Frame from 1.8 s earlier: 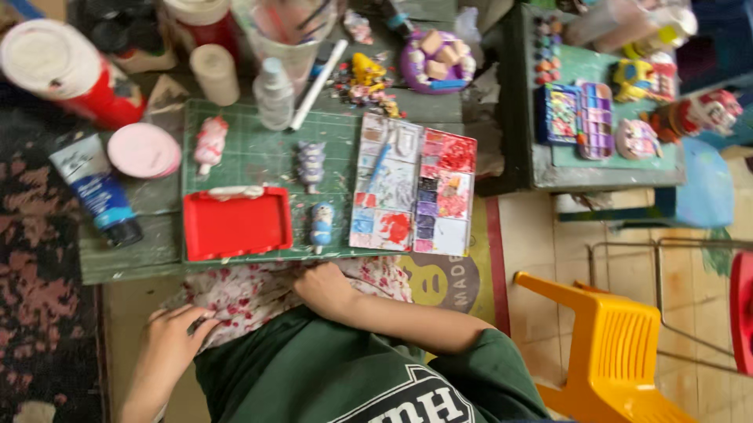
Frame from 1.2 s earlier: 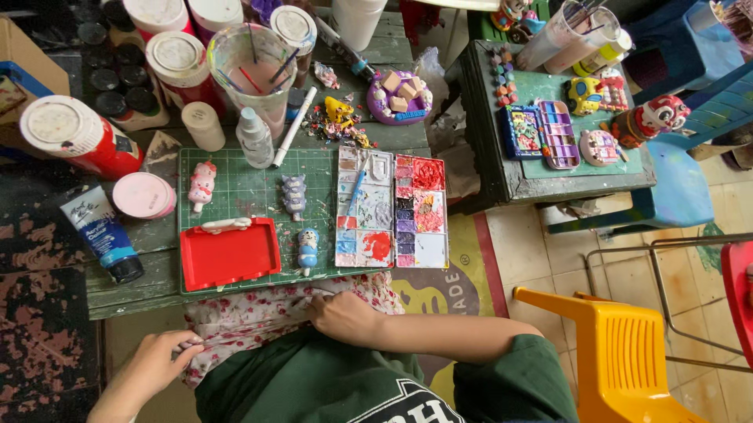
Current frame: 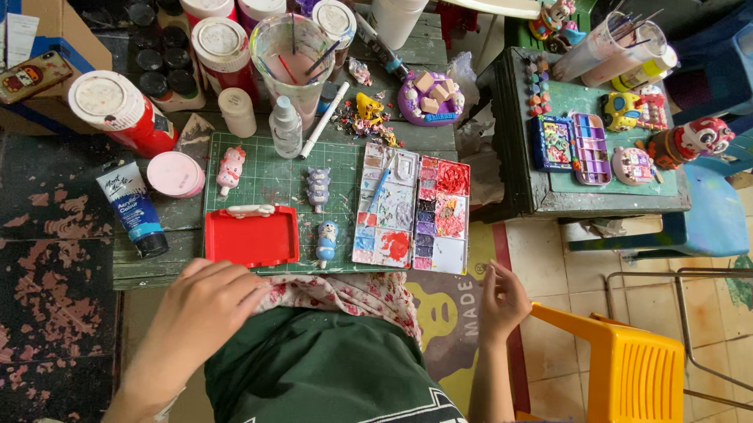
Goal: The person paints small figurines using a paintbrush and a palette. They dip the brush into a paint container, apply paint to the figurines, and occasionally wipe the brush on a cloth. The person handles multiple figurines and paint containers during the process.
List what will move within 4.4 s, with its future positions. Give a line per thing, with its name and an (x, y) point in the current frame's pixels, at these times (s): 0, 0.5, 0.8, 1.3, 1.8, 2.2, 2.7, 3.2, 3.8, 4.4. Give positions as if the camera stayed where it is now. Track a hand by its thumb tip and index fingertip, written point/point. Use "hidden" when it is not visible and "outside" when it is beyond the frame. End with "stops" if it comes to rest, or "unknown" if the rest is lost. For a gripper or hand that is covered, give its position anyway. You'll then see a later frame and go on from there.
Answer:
blue cat figurine: (326, 242) (326, 242) (324, 243) (335, 235) (345, 228) (345, 228) (345, 228) (345, 228) (343, 225) (321, 182)
purple-grey figurine: (318, 187) (318, 187) (318, 187) (318, 187) (320, 194) (322, 199) (329, 248) (323, 265) (308, 247) (308, 247)
left hand: (261, 292)/(256, 288) (314, 242)/(318, 218) (319, 272)/(337, 227) (334, 275)/(346, 223) (332, 227)/(331, 174) (313, 208)/(329, 173) (318, 282)/(337, 217) (321, 302)/(335, 242) (315, 296)/(307, 255) (306, 261)/(294, 264)
right hand: (490, 270)/(492, 266) (469, 278)/(466, 263) (462, 282)/(470, 259) (481, 266)/(482, 246) (491, 256)/(490, 242) (488, 260)/(487, 248) (479, 266)/(485, 260) (369, 248)/(375, 245) (348, 252)/(342, 201) (376, 227)/(384, 221)

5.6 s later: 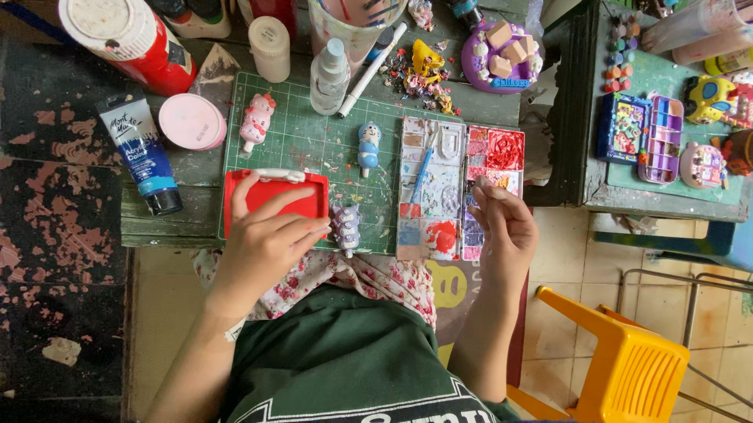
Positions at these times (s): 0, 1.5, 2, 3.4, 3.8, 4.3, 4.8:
small white paint bottle: (271, 49) (271, 49) (293, 88) (369, 272) (474, 223) (427, 196) (426, 178)
white bottle cap: hidden hidden hidden (366, 266) (476, 213) (441, 182) (431, 154)
blue paintbrush: (421, 174) (421, 174) (421, 174) (562, 285) (511, 217) hidden hidden
left hand: (322, 233)/(323, 226) (283, 132)/(263, 144) (316, 124)/(285, 91) (365, 283)/(339, 226) (437, 237)/(461, 196) (406, 178)/(409, 208) (417, 209)/(406, 167)
right hand: (494, 202)/(493, 189) outside (423, 27)/outside (576, 306)/(590, 303) (482, 213)/(494, 194) (431, 192)/(444, 166) (418, 162)/(428, 142)

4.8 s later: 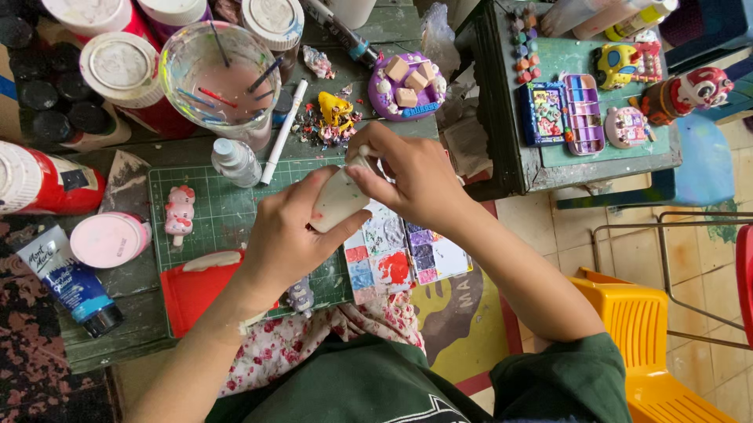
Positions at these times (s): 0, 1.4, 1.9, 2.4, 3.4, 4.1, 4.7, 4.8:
small white paint bottle: (339, 197) (296, 230) (297, 241) (297, 240) (296, 242) (280, 241) stops
white bottle cap: (364, 165) (388, 140) stops
blue paintbrush: hidden (508, 183) (414, 269) (378, 278) (378, 272) (414, 253) stops
left hand: (360, 221)/(340, 184) (311, 250)/(296, 208) (306, 262)/(290, 219) (303, 263)/(294, 217) (301, 266)/(292, 220) (285, 262)/(272, 222) stops
right hand: (351, 176)/(357, 155) (571, 186)/(532, 165) (430, 270)/(432, 263) (389, 282)/(392, 273) (384, 277)/(390, 267) (433, 259)/(437, 250) (422, 253)/(421, 248) (423, 253)/(427, 243)

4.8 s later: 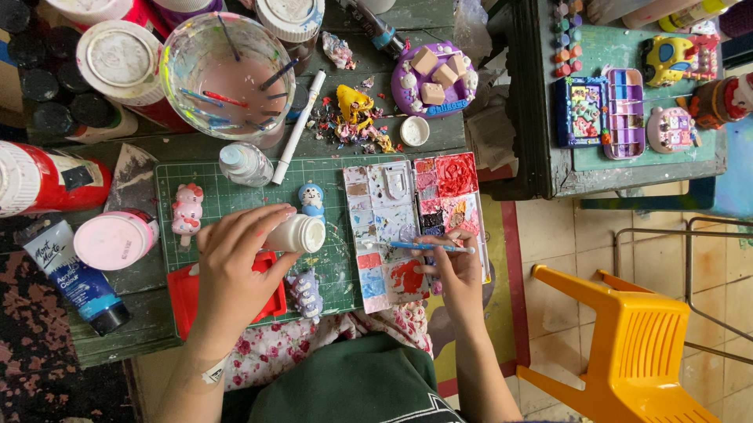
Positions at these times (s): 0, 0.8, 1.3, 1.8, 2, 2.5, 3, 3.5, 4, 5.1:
small white paint bottle: (294, 233) (299, 237) (301, 238) (304, 239) (305, 238) (324, 245) (322, 247) (301, 244) (299, 242) (336, 245)
blue paintbrush: (427, 247) (434, 249) (440, 250) (440, 251) (440, 250) (405, 260) (409, 259) (465, 245) (461, 255) (450, 246)
left hand: (300, 253)/(286, 211) (303, 257)/(291, 215) (309, 257)/(293, 215) (311, 257)/(295, 217) (312, 258)/(296, 218) (333, 265)/(321, 224) (332, 272)/(319, 223) (312, 266)/(296, 222) (307, 263)/(292, 223) (339, 261)/(333, 228)
right hand: (441, 247)/(446, 237) (445, 255)/(456, 249) (453, 253)/(464, 249) (455, 255)/(467, 250) (455, 255)/(468, 252) (439, 274)/(459, 272) (440, 273)/(464, 274) (494, 250)/(506, 242) (490, 269)/(499, 265) (500, 260)/(500, 254)

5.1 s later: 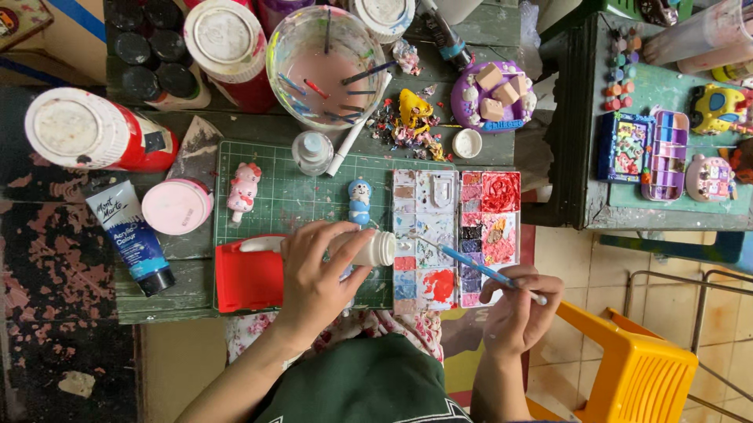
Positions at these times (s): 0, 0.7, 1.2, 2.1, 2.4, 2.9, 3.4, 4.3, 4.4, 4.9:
small white paint bottle: (366, 248) (345, 240) (342, 232) (339, 235) (334, 232) (341, 237) stops
blue paintbrush: (476, 266) (445, 276) (412, 274) (423, 265) (436, 263) (460, 271) (449, 265) (448, 265) (451, 266) (457, 270)
left hand: (365, 264)/(368, 231) (342, 252)/(340, 223) (335, 247)/(340, 215) (327, 244)/(341, 223) (327, 245)/(337, 221) (335, 249)/(343, 222) (334, 251)/(343, 224) (338, 253)/(346, 225) (338, 254)/(345, 226) (343, 257)/(345, 222)
right hand: (526, 288)/(527, 281) (493, 298)/(495, 294) (443, 300)/(441, 301) (472, 271)/(463, 269) (488, 271)/(479, 270) (493, 285)/(486, 278) (484, 280)/(478, 273) (483, 284)/(479, 274) (486, 282)/(481, 273) (489, 284)/(484, 277)

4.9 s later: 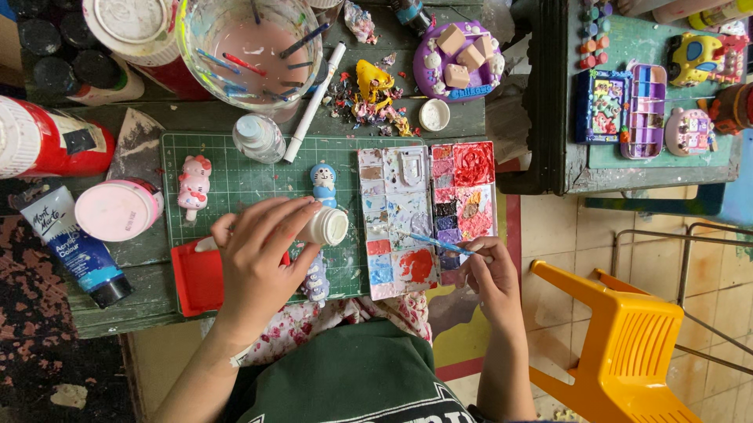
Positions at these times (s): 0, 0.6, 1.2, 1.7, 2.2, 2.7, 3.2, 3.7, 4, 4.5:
small white paint bottle: (319, 224) (336, 231) (331, 227) (338, 229) (334, 229) (316, 224) (318, 225) (318, 225) (321, 217) (338, 210)
white bottle cap: (434, 114) (434, 114) (434, 114) (434, 114) (434, 114) (434, 114) (434, 114) (438, 117) (435, 130) (365, 207)
blue paintbrush: (441, 244) (424, 252) (409, 250) (421, 246) (435, 238) (462, 153) (441, 174) (428, 160) stops
left hand: (319, 242)/(315, 205) (338, 252)/(340, 211) (338, 248)/(330, 204) (341, 247)/(340, 210) (334, 246)/(332, 209) (321, 245)/(309, 202) (323, 245)/(311, 204) (323, 246)/(311, 205) (328, 238)/(317, 194) (346, 235)/(339, 182)
right hand: (475, 255)/(469, 249) (468, 268)/(465, 261) (459, 272)/(453, 264) (462, 256)/(452, 248) (477, 257)/(470, 248) (486, 168)/(489, 150) (454, 176)/(452, 166) (428, 134)/(454, 116) (416, 147)/(449, 108) (370, 226)/(366, 185)

